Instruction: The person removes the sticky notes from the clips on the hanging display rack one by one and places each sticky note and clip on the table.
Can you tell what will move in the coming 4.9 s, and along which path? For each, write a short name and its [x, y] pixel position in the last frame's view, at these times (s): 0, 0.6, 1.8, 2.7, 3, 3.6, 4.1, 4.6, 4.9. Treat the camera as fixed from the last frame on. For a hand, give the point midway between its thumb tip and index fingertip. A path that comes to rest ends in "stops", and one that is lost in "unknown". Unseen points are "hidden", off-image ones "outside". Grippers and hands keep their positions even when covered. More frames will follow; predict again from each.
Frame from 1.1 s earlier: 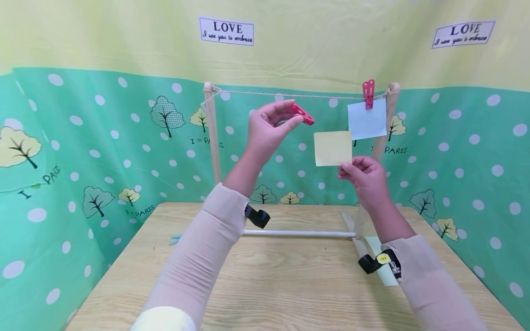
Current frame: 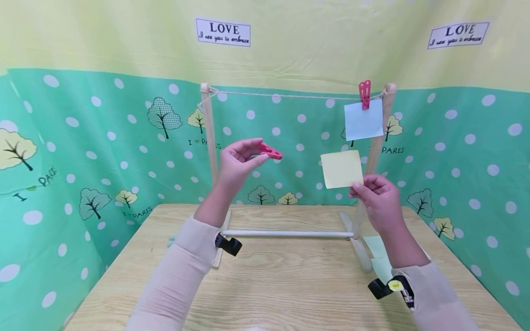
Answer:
yellow sticky note: [342, 169] [352, 184] [380, 212] [394, 227] [401, 230] [410, 239] [418, 257] [420, 268] [418, 271]
red clothespin: [271, 152] [255, 172] [200, 215] [177, 234] [174, 236] [172, 241] [173, 246] [176, 251] [178, 253]
left hand: [262, 148] [246, 170] [189, 214] [165, 234] [162, 239] [160, 244] [161, 250] [165, 254] [167, 256]
right hand: [355, 185] [368, 197] [399, 225] [415, 240] [421, 244] [431, 253] [440, 270] [440, 279] [439, 281]

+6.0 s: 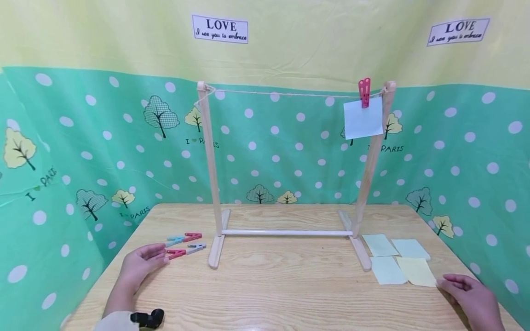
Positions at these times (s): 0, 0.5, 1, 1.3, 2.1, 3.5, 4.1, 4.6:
left hand: [161, 253] [158, 248] [169, 238] [186, 231] [231, 220] [300, 182] [313, 162] [328, 142]
right hand: [441, 280] [442, 276] [437, 269] [427, 262] [408, 227] [378, 164] [374, 149] [373, 135]

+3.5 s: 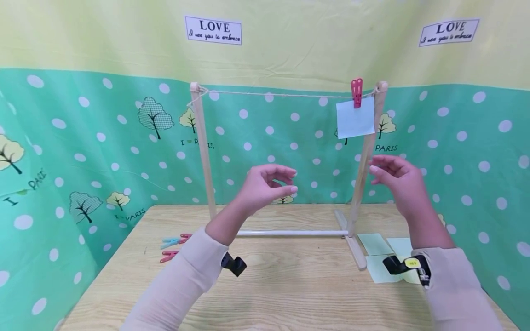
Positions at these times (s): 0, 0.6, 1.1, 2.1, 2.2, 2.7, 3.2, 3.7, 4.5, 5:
blue sticky note: [355, 118] [355, 118] [355, 118] [355, 118] [355, 120] [354, 122] [356, 122] [359, 120] [354, 126] [352, 130]
left hand: [294, 182] [306, 162] [320, 142] [353, 95] [356, 90] [356, 86] [361, 91] [356, 98] [349, 89] [344, 91]
right hand: [371, 164] [367, 149] [365, 135] [365, 128] [365, 128] [363, 129] [362, 128] [364, 129] [364, 135] [365, 139]

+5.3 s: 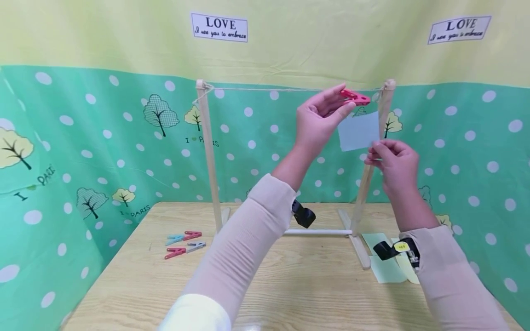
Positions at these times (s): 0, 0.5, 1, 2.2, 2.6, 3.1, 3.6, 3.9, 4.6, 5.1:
blue sticky note: [359, 131] [359, 141] [362, 148] [364, 163] [364, 170] [365, 174] [366, 182] [371, 186] [380, 203] [391, 209]
red clothespin: [356, 97] [341, 112] [318, 127] [280, 161] [267, 170] [245, 178] [227, 188] [214, 192] [194, 210] [180, 222]
left hand: [349, 93] [334, 108] [310, 123] [269, 160] [256, 169] [234, 180] [215, 189] [202, 192] [182, 210] [169, 223]
right hand: [373, 141] [374, 153] [376, 160] [378, 177] [380, 182] [381, 187] [382, 195] [387, 199] [399, 213] [408, 225]

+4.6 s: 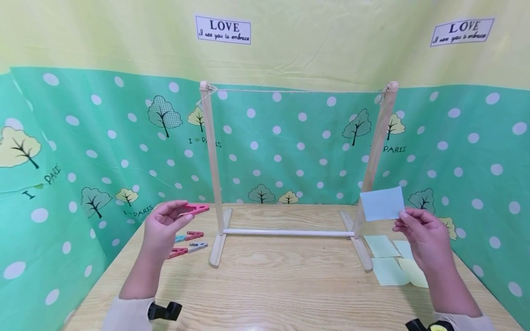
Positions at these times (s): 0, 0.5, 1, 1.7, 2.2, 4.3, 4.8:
blue sticky note: [383, 204] [392, 210] [396, 224] [418, 234] [433, 242] hidden hidden
red clothespin: [196, 210] [183, 221] [177, 232] [166, 242] [159, 248] [153, 260] [153, 260]
left hand: [185, 210] [171, 223] [165, 234] [153, 244] [146, 250] [141, 263] [140, 262]
right hand: [401, 215] [410, 227] [415, 236] [438, 249] [454, 260] unknown

